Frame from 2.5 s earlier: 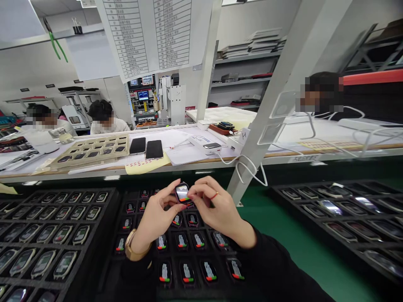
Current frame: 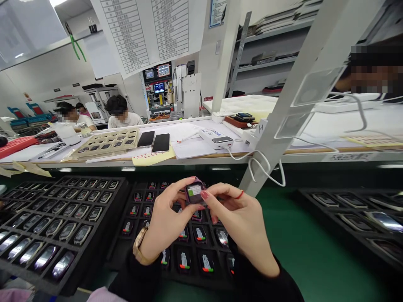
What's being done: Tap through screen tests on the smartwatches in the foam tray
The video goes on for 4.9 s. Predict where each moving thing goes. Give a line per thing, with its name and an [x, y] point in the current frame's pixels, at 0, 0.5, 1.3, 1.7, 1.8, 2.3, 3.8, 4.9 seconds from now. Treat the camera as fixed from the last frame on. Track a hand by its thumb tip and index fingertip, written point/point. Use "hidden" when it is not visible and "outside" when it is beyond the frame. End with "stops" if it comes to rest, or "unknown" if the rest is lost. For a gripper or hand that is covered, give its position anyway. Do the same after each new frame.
purple smartwatch: [195, 191] [194, 192] [190, 193] [193, 197] [191, 198] [190, 199] [182, 186] [182, 182]
left hand: [202, 204]/[196, 180] [202, 203]/[196, 180] [197, 207]/[189, 177] [200, 211]/[197, 184] [196, 209]/[193, 182] [196, 212]/[193, 184] [130, 273]/[139, 261] [143, 258]/[136, 242]
right hand: [202, 191]/[204, 199] [200, 190]/[204, 197] [205, 190]/[194, 178] [194, 191]/[185, 186] [192, 202]/[183, 183] [193, 196]/[183, 183] [174, 187]/[176, 185] [182, 260]/[172, 244]

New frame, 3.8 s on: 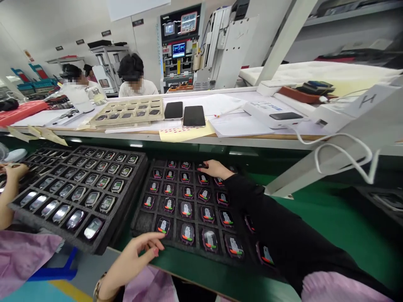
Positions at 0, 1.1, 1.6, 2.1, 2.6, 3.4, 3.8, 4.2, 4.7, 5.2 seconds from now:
left hand: [158, 246]/[164, 236] [165, 232]/[158, 217] [162, 234]/[166, 221] [163, 232]/[161, 217] [173, 234]/[170, 216] [176, 232]/[171, 214] [166, 226]/[164, 213] [162, 226]/[163, 216] [155, 222]/[158, 213] [150, 209]/[149, 197]
right hand: [196, 167]/[198, 165] [211, 240]/[203, 226] [207, 245]/[200, 225] [218, 256]/[212, 231] [248, 263]/[245, 235] [283, 245]/[283, 222] [256, 229]/[250, 208] [231, 223]/[220, 205] [197, 216]/[188, 206] [171, 211]/[166, 202]

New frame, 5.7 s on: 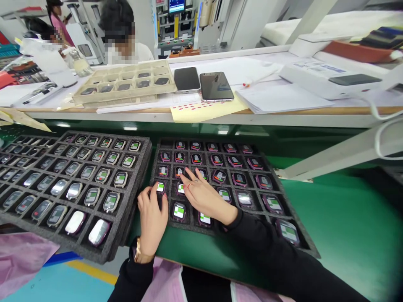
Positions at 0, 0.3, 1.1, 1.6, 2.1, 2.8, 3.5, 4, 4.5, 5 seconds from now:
black foam tray of smartwatches: [215, 185] [215, 185] [215, 185] [215, 185] [212, 182] [215, 211] [217, 214] [228, 214] stops
left hand: [163, 197]/[157, 184] [171, 186]/[163, 172] [193, 222]/[204, 215] [216, 235]/[227, 234] [214, 232]/[227, 232] [249, 291]/[240, 275] [162, 193]/[151, 179] [174, 195]/[164, 177] [171, 183]/[169, 167] [171, 181]/[169, 168]
right hand: [184, 187]/[178, 180] [194, 192]/[187, 186] [224, 191]/[217, 184] [252, 194]/[244, 183] [278, 192]/[266, 181] [302, 218]/[321, 194] [254, 203]/[249, 182] [236, 199]/[235, 178] [221, 201]/[218, 178] [205, 200]/[201, 179]

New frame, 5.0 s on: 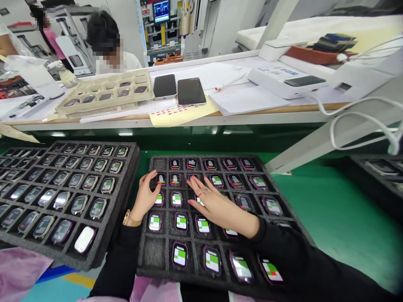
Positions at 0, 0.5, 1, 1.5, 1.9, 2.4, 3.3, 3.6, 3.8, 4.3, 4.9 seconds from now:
left hand: [159, 184]/[157, 171] [156, 184]/[157, 173] [162, 184]/[162, 175] [162, 177]/[163, 176] [159, 181]/[165, 179] [170, 189]/[163, 174] [158, 185]/[156, 172] [160, 190]/[150, 172] [153, 182]/[149, 173] [147, 179]/[148, 173] [146, 179]/[147, 172]
right hand: [189, 200]/[185, 179] [174, 199]/[172, 181] [184, 193]/[179, 176] [175, 181]/[167, 174] [163, 184]/[164, 183] [169, 180]/[161, 178] [169, 188]/[159, 173] [164, 192]/[154, 179] [170, 186]/[162, 175] [189, 180]/[180, 164] [208, 176]/[196, 165]

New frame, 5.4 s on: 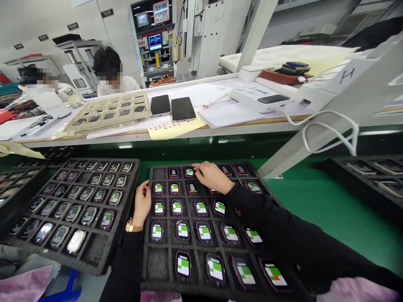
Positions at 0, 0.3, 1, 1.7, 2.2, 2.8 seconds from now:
purple smartwatch: [190, 172] [189, 172] [226, 194] [250, 208] [250, 209] [260, 229]
right hand: [195, 171]/[191, 170] [185, 170]/[186, 168] [222, 188]/[217, 187] [243, 206]/[231, 198] [249, 212]/[229, 195] [265, 242]/[233, 202]

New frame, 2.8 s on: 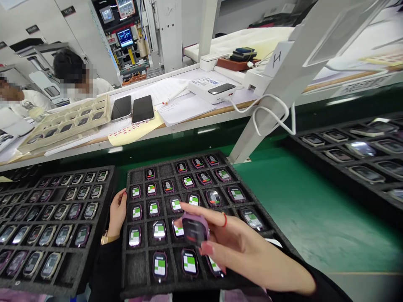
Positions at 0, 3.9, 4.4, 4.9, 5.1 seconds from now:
purple smartwatch: [195, 231] hidden hidden [242, 217] [207, 202]

